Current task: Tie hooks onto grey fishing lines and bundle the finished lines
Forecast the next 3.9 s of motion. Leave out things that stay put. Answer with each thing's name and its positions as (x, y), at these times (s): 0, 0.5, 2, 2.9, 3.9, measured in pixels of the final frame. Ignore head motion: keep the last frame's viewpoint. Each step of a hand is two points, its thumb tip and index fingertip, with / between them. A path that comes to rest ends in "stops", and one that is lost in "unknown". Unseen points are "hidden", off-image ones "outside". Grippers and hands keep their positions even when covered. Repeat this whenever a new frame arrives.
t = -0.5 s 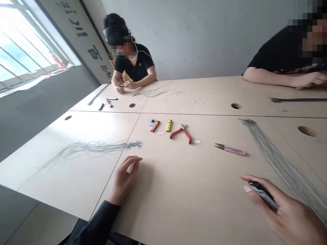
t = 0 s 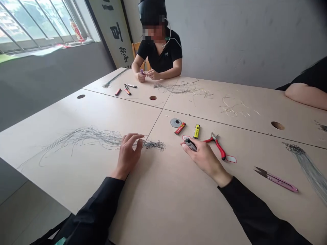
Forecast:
black and white lighter: (191, 144) (167, 139) (168, 146) (166, 146) (162, 145)
left hand: (141, 140)/(144, 137) (148, 146)/(151, 141) (150, 151)/(155, 151) stops
right hand: (182, 144)/(182, 148) (163, 141)/(161, 141) (165, 149)/(164, 148) (162, 148)/(164, 150) (161, 148)/(163, 150)

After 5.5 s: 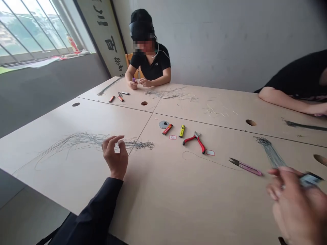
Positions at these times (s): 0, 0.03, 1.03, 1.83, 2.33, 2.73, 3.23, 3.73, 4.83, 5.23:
black and white lighter: (310, 180) (297, 177) (227, 169) (229, 168) (229, 168) (228, 169) (226, 168) (225, 167) (224, 167) (223, 169)
left hand: (123, 141)/(127, 138) (126, 142)/(130, 138) (209, 165)/(209, 166) (211, 164)/(209, 167) (215, 166)/(212, 169) (212, 161)/(208, 164) (211, 165)/(210, 167) stops
right hand: (265, 166)/(268, 175) (265, 166)/(268, 175) (218, 164)/(216, 156) (219, 163)/(215, 165) (219, 164)/(215, 166) (217, 163)/(214, 168) (216, 164)/(216, 170) (216, 164)/(219, 173) (215, 164)/(215, 170) (214, 167)/(218, 174)

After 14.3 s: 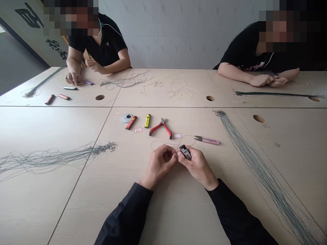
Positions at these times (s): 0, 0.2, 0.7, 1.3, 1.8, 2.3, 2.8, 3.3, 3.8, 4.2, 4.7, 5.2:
black and white lighter: (185, 152) (185, 152) (186, 152) (186, 152) (185, 153) (184, 152) (184, 155) (182, 158) (182, 158) (187, 153) stops
right hand: (177, 153)/(180, 158) (178, 154)/(180, 158) (178, 153)/(179, 157) (178, 153)/(179, 156) (177, 154)/(181, 158) (186, 145)/(179, 156) (185, 144)/(185, 161) (181, 147)/(186, 161) (183, 149)/(185, 162) (189, 142)/(185, 157) (178, 149)/(179, 153) (178, 150)/(178, 157)

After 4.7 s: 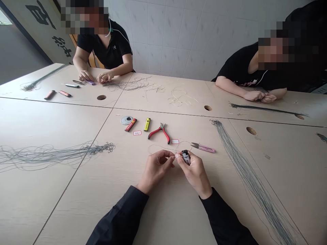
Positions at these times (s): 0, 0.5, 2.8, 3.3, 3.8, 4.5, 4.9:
black and white lighter: (186, 157) (185, 157) outside (262, 220) (188, 183) (120, 143) (116, 139)
single grey fishing line: (176, 150) (176, 150) (252, 167) hidden hidden hidden hidden
left hand: (175, 156)/(174, 159) (174, 155)/(173, 157) (214, 117)/(214, 115) (180, 125)/(181, 122) (71, 161)/(79, 156) (88, 161)/(94, 151) (94, 160)/(101, 152)
right hand: (176, 154)/(176, 158) (176, 156)/(176, 162) (326, 238)/(308, 231) unknown

